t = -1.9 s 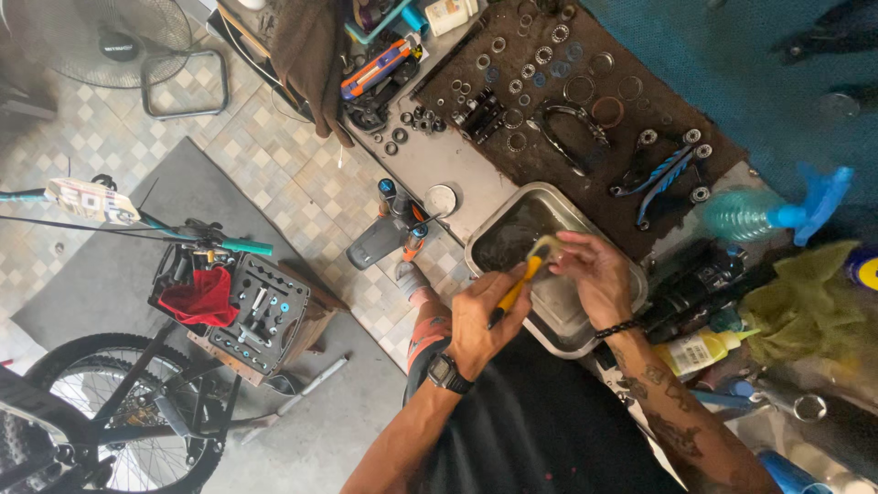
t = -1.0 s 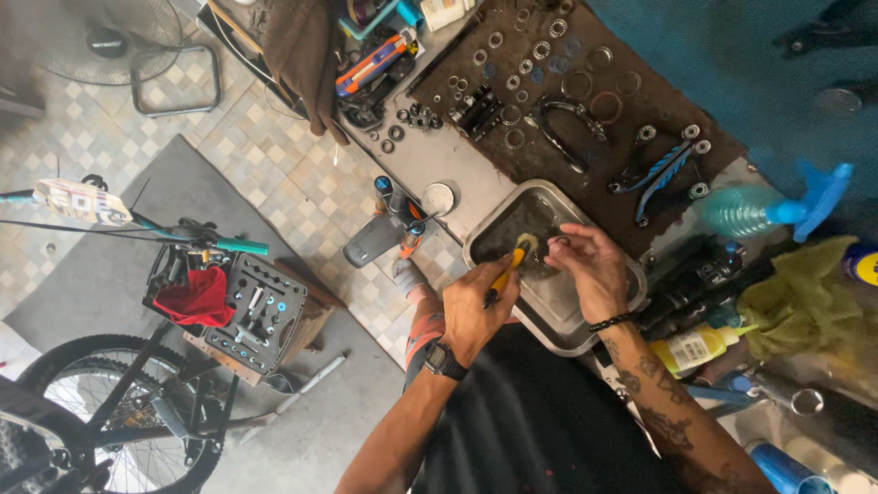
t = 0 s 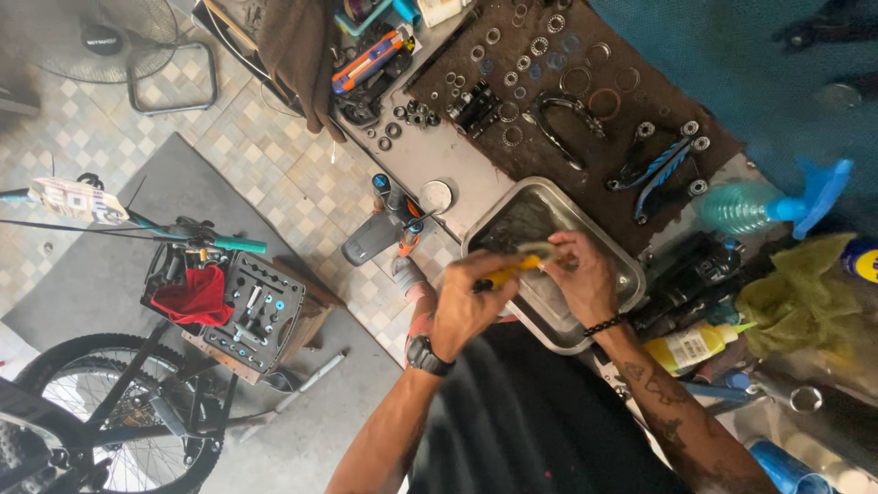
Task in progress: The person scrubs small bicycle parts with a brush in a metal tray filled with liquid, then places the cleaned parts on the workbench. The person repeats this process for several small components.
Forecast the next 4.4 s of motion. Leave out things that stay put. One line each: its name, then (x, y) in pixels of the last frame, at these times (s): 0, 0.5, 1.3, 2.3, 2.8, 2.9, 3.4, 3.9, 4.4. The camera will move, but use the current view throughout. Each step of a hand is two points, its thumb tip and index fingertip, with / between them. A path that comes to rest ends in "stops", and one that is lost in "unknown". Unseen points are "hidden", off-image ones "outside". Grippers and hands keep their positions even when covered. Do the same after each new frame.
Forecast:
yellow-handled brush: (513, 270) (488, 253) (511, 264) (511, 271) (493, 260) (491, 259) (504, 264) (525, 278) (499, 265)
small dark metal ring: (554, 255) (543, 250) (552, 241) (556, 236) (554, 236) (554, 240) (548, 243) (564, 258) (558, 249)
left hand: (515, 277)/(522, 253) (487, 251)/(496, 240) (515, 267)/(515, 250) (518, 269)/(515, 251) (495, 262)/(493, 246) (495, 261)/(493, 245) (513, 272)/(514, 246) (527, 292)/(533, 267) (512, 269)/(500, 255)
right hand: (544, 265)/(554, 238) (545, 254)/(547, 241) (554, 245)/(559, 227) (565, 235)/(574, 222) (563, 234)/(567, 222) (559, 236)/(564, 226) (552, 251)/(555, 237) (546, 259)/(545, 243) (558, 253)/(561, 243)

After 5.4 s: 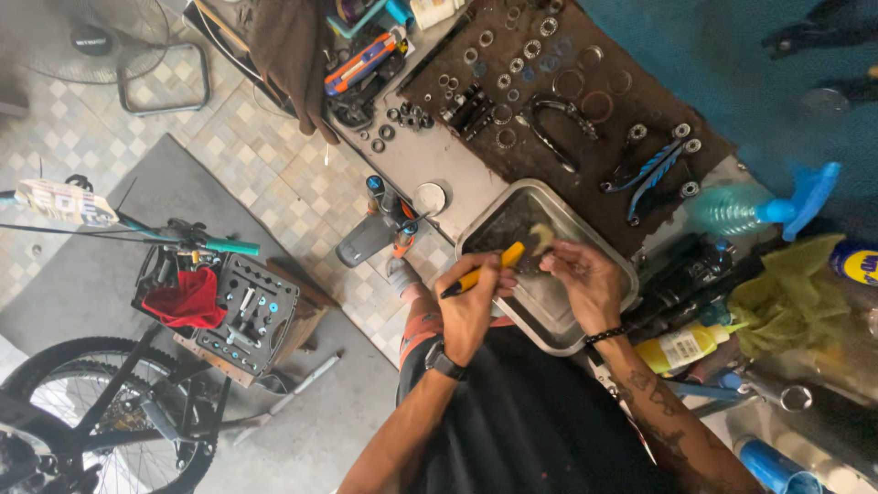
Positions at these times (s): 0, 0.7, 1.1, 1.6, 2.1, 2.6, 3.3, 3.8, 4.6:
small dark metal ring: (549, 254) (551, 258) (556, 243) (516, 91) hidden hidden hidden hidden hidden
small steel bearing: (503, 81) (503, 81) (503, 81) (503, 81) (503, 81) (495, 76) (483, 69) (480, 69) (538, 181)
left hand: (494, 258)/(504, 257) (482, 254)/(494, 257) (493, 262)/(501, 262) (485, 269)/(487, 270) (487, 260)/(486, 256) (515, 268)/(509, 253) (503, 262)/(498, 247) (498, 262)/(494, 248) (490, 255)/(482, 244)
right hand: (550, 261)/(555, 243) (561, 258)/(561, 247) (560, 246)/(560, 234) (513, 84)/(512, 84) (552, 115)/(555, 102) (493, 80)/(498, 71) (481, 75)/(492, 59) (482, 74)/(490, 63) (548, 177)/(546, 167)

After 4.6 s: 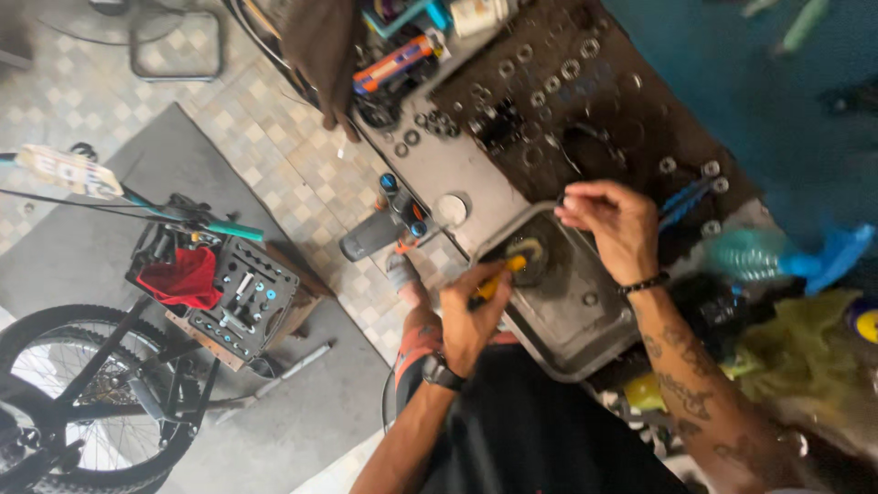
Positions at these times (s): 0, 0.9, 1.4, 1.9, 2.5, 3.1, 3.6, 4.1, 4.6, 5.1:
yellow-handled brush: (501, 273) (534, 285) (537, 293) (504, 295) (497, 290) (531, 270) (537, 289) (539, 300) (539, 304) (526, 297)
small steel bearing: (561, 203) (575, 271) (578, 268) (569, 289) (562, 44) hidden hidden hidden hidden hidden
small metal spacer ring: (590, 298) (590, 298) (590, 298) (590, 298) (590, 298) (588, 296) (573, 283) (560, 283) (569, 286) (556, 288)
left hand: (507, 275)/(500, 262) (534, 287)/(535, 275) (538, 297)/(539, 280) (505, 299)/(503, 286) (501, 296)/(500, 288) (537, 275)/(527, 268) (539, 295)/(536, 278) (541, 309)/(541, 289) (541, 307)/(545, 290) (529, 297)/(529, 283)
right hand: (573, 201)/(571, 191) (569, 279)/(583, 251) (576, 275)/(595, 251) (579, 291)/(573, 278) (553, 42)/(559, 25) (595, 309)/(602, 293) (580, 287)/(583, 280) (564, 287)/(573, 264) (561, 295)/(573, 273) (558, 301)/(573, 278)

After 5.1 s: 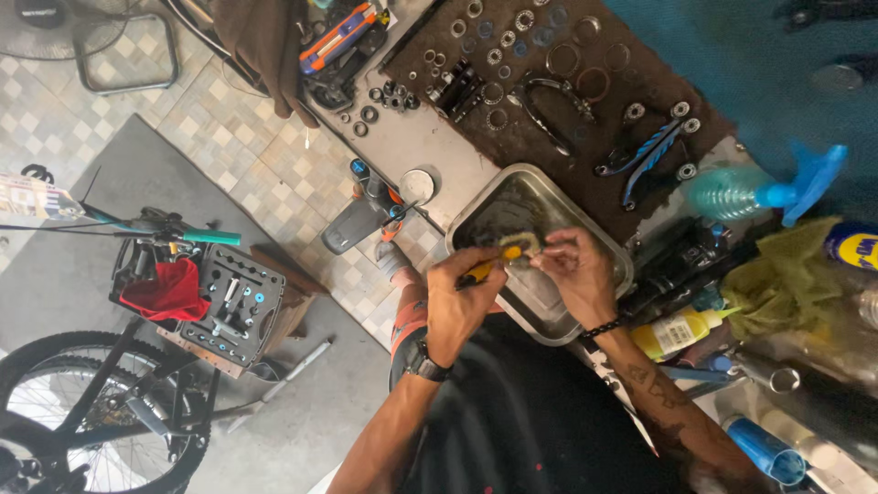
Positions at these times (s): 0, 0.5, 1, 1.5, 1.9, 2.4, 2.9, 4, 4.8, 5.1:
yellow-handled brush: (497, 262) (507, 266) (503, 265) (502, 267) (474, 256) (474, 256) (487, 258) (517, 270) (499, 251) (503, 251)
small metal spacer ring: (540, 252) (554, 253) (549, 254) (550, 255) (542, 250) (562, 243) (562, 245) (558, 258) (548, 251) (560, 247)
left hand: (499, 262)/(499, 249) (506, 271)/(512, 258) (500, 272)/(508, 258) (500, 271)/(510, 257) (473, 257)/(478, 245) (474, 256)/(479, 247) (486, 260)/(492, 252) (515, 275)/(525, 260) (506, 251)/(496, 235) (511, 246)/(517, 239)
right hand: (538, 265)/(552, 240) (539, 261)/(550, 239) (539, 265)/(548, 244) (540, 263)/(554, 238) (545, 255)/(552, 235) (564, 251)/(569, 222) (562, 250)/(561, 231) (537, 265)/(548, 233) (558, 252)/(554, 242) (551, 248)/(548, 234)

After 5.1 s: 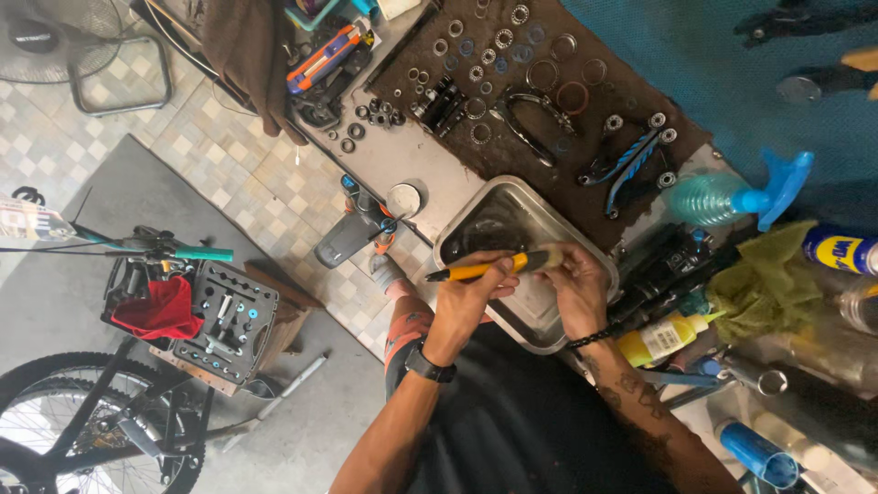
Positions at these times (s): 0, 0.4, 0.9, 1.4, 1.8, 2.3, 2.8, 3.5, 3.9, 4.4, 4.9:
yellow-handled brush: (497, 266) (493, 268) (488, 271) (478, 269) (471, 276) (494, 283) (490, 280) (504, 289) (484, 291) (508, 295) (490, 283)
small metal spacer ring: (553, 261) (549, 264) (547, 270) (545, 261) (542, 279) (537, 272) (533, 269) (542, 255) (552, 251) (544, 266) (535, 273)
left hand: (505, 261)/(511, 254) (499, 265)/(506, 253) (496, 268)/(505, 259) (480, 264)/(490, 257) (480, 274)/(482, 264) (508, 277)/(506, 262) (504, 273)/(504, 261) (510, 290)/(504, 267) (491, 285)/(487, 266) (518, 301)/(518, 271) (498, 286)/(499, 262)
right hand: (545, 262)/(541, 248) (541, 271)/(544, 248) (534, 281)/(529, 262) (547, 265)/(547, 256) (548, 275)/(553, 269) (543, 270)/(546, 262) (540, 269)/(539, 267) (548, 265)/(547, 261) (564, 249)/(562, 241) (540, 276)/(541, 247) (539, 277)/(545, 260)

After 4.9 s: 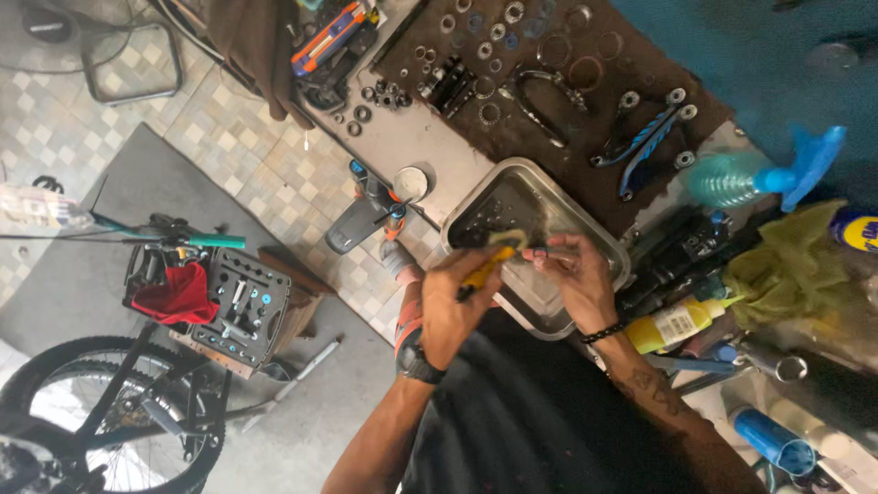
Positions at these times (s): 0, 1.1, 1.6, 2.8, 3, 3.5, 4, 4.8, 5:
yellow-handled brush: (490, 265) (488, 268) (486, 277) (417, 261) (417, 261) (417, 261) (422, 252) (506, 291) (503, 285)
small metal spacer ring: (538, 254) (555, 248) (555, 257) (422, 44) hidden hidden hidden hidden hidden
small black ring: (362, 113) (362, 113) (362, 113) (362, 113) (362, 113) (376, 123) (445, 169) (539, 238) (533, 231)
left hand: (499, 267)/(499, 243) (499, 269)/(499, 248) (502, 273)/(500, 252) (273, 368)/(243, 292) (212, 453)/(202, 365) (311, 296)/(321, 277) (413, 276)/(408, 248) (503, 295)/(512, 269) (499, 290)/(505, 266)
right hand: (542, 259)/(549, 241) (556, 261)/(568, 235) (560, 264)/(574, 238) (420, 58)/(418, 34) (371, 95)/(362, 75) (370, 133)/(358, 118) (436, 179)/(431, 161) (536, 254)/(540, 231) (529, 253)/(533, 226)

